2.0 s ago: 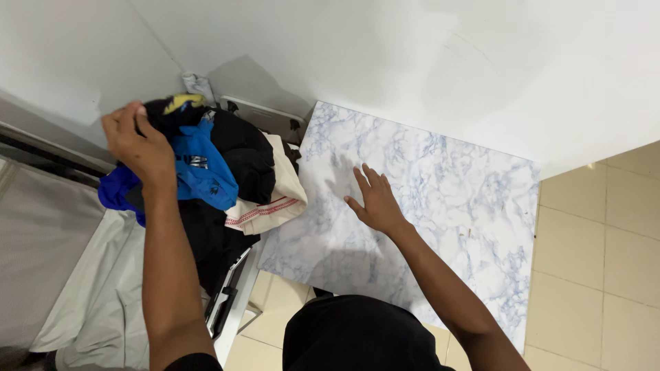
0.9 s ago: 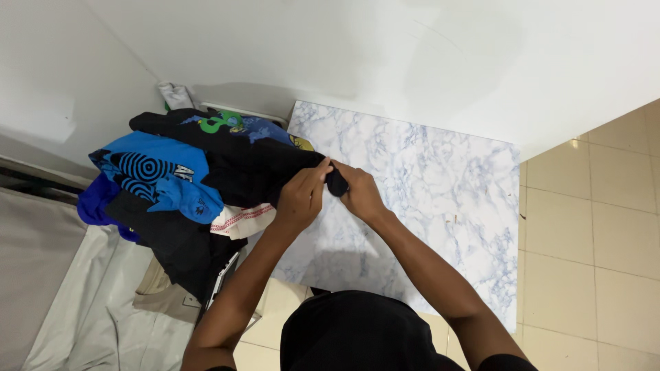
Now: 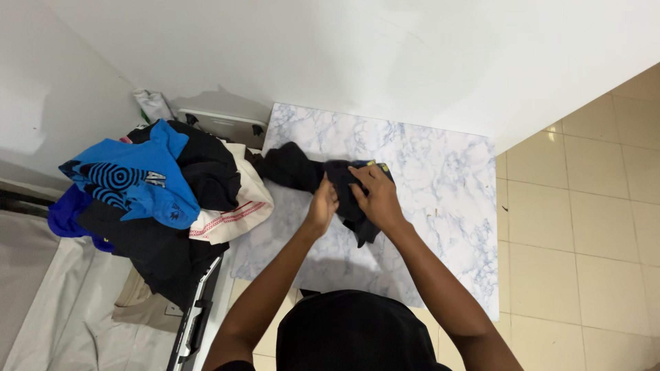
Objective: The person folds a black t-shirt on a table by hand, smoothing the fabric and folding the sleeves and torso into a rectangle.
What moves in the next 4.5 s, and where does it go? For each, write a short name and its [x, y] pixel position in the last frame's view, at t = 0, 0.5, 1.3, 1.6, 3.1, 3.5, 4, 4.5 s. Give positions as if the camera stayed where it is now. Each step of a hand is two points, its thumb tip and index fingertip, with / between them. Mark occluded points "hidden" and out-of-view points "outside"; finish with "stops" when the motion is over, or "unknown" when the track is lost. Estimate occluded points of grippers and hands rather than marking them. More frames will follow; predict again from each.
black t-shirt with blue, green and yellow print: [335, 183] [334, 192] [368, 204] [362, 210] [378, 175] [389, 180] [384, 190] [381, 187]
left hand: [327, 180]/[342, 176] [336, 201]/[341, 199] [340, 200]/[342, 197] [358, 216]/[359, 216] [309, 169]/[308, 178] [364, 208]/[361, 215] [317, 210]/[312, 211] [339, 208]/[334, 202]
right hand: [354, 187]/[351, 168] [375, 209]/[368, 180] [404, 192]/[408, 194] [364, 227]/[370, 228] [424, 188]/[425, 179] [366, 222]/[370, 194] [349, 223]/[349, 210] [354, 217]/[366, 196]

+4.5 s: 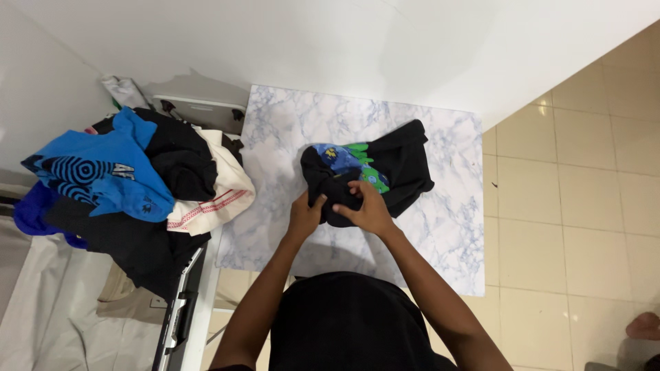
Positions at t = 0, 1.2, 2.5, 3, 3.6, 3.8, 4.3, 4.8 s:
black t-shirt with blue, green and yellow print: [366, 173] [361, 182] [357, 144] [348, 154] [352, 158] [352, 158] [358, 166] [360, 180]
left hand: [324, 196]/[320, 190] [363, 217]/[349, 167] [338, 143]/[329, 125] [308, 197]/[319, 187] [327, 208]/[337, 191] [321, 200]/[314, 177] [320, 191]/[331, 194] [322, 207]/[321, 196]
right hand: [339, 206]/[351, 184] [373, 189]/[369, 185] [407, 144]/[404, 129] [390, 194]/[394, 183] [342, 216]/[346, 193] [358, 199]/[356, 190] [372, 220]/[357, 214] [355, 230]/[370, 218]

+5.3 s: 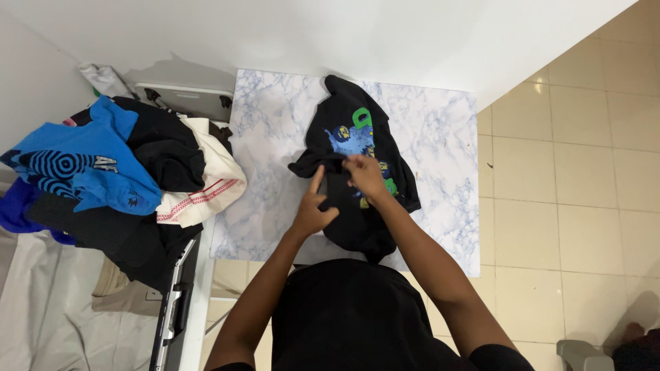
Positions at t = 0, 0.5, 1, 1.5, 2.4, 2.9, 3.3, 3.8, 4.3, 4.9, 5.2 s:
black t-shirt with blue, green and yellow print: [356, 170] [353, 169] [353, 170] [367, 171] [383, 181] [344, 212] [340, 209] [359, 119] [342, 142] [342, 143] [337, 146]
left hand: [334, 210]/[335, 201] [304, 205]/[293, 214] [324, 194]/[320, 196] [307, 184]/[304, 182] [344, 192]/[339, 192] [318, 184]/[298, 167] [316, 178]/[307, 178] [276, 93]/[277, 92] [313, 176]/[317, 173] [334, 213]/[320, 185] [335, 193]/[335, 163]
right hand: [345, 163]/[344, 164] [327, 207]/[324, 200] [337, 208]/[337, 177] [362, 192]/[388, 169] [361, 191]/[354, 183] [352, 225]/[341, 220] [361, 212]/[360, 209] [439, 111]/[439, 102] [345, 184]/[354, 176] [345, 186]/[347, 184] [338, 182]/[337, 180]

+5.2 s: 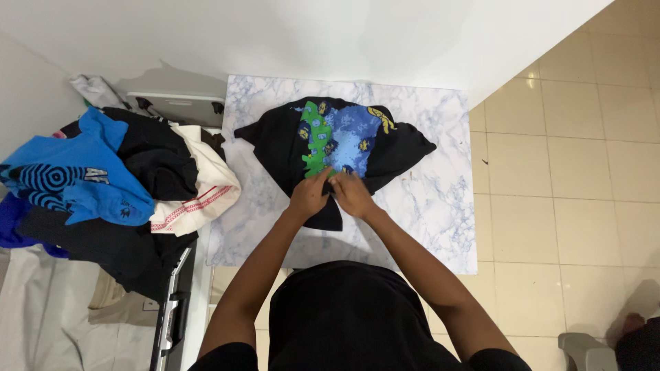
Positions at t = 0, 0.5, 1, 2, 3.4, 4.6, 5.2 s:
black t-shirt with blue, green and yellow print: [332, 146] [329, 173] [311, 193] [305, 193] [360, 159] [328, 168] [320, 167]
left hand: [331, 193]/[331, 164] [324, 236]/[322, 225] [342, 165]/[340, 146] [351, 144]/[349, 134] [324, 161]/[317, 140] [262, 161]/[257, 144] [341, 191]/[333, 179]
right hand: [335, 182]/[333, 180] [377, 169]/[409, 154] [362, 203]/[347, 199] [336, 188]/[367, 144] [324, 203]/[345, 162] [313, 209]/[319, 214] [352, 184]/[365, 160]

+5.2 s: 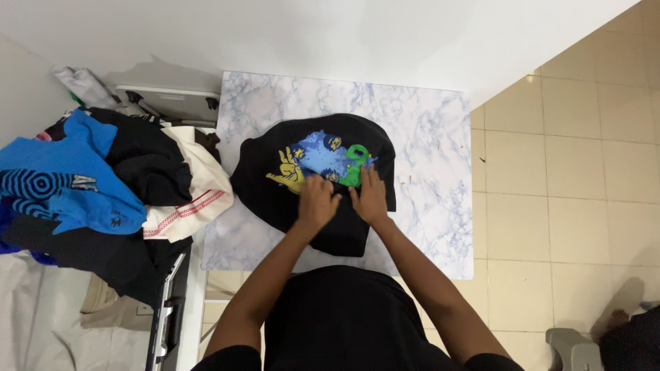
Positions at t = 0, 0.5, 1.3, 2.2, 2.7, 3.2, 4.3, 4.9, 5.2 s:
black t-shirt with blue, green and yellow print: [318, 173] [319, 166] [311, 156] [317, 173] [315, 179] [323, 177] [331, 173] [374, 130] [378, 138]
left hand: [340, 198]/[332, 186] [328, 185]/[330, 186] [292, 183]/[291, 177] [294, 182]/[293, 170] [308, 192]/[306, 182] [300, 164]/[289, 147] [341, 187]/[333, 177] [346, 172]/[354, 155] [341, 201]/[347, 189]
right hand: [350, 190]/[365, 166] [361, 189]/[374, 172] [384, 150]/[391, 156] [359, 175]/[369, 165] [320, 202]/[330, 172] [393, 170]/[384, 149] [378, 199]/[386, 191] [412, 187]/[413, 174] [389, 194]/[389, 172]

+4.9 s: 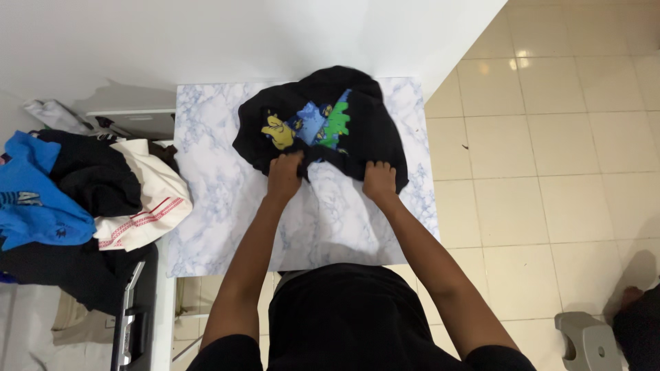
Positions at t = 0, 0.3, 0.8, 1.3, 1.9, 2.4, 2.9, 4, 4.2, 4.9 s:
black t-shirt with blue, green and yellow print: [322, 126] [327, 133] [322, 140] [324, 153] [333, 173] [337, 176] [340, 178] [331, 186] [331, 190] [320, 190]
left hand: [299, 169]/[304, 152] [297, 198]/[301, 186] [265, 223]/[272, 205] [296, 229]/[294, 224] [269, 174]/[248, 165] [291, 224]/[295, 221] [291, 198]/[277, 184] [267, 169]/[275, 160] [276, 172]/[272, 172] [272, 156]/[270, 153]
right hand: [369, 179]/[369, 166] [347, 188]/[346, 167] [324, 179]/[319, 170] [291, 214]/[285, 193] [304, 251]/[305, 254] [269, 188]/[296, 162] [302, 169]/[305, 169] [292, 175]/[284, 162] [299, 181]/[302, 170] [288, 146]/[289, 144]

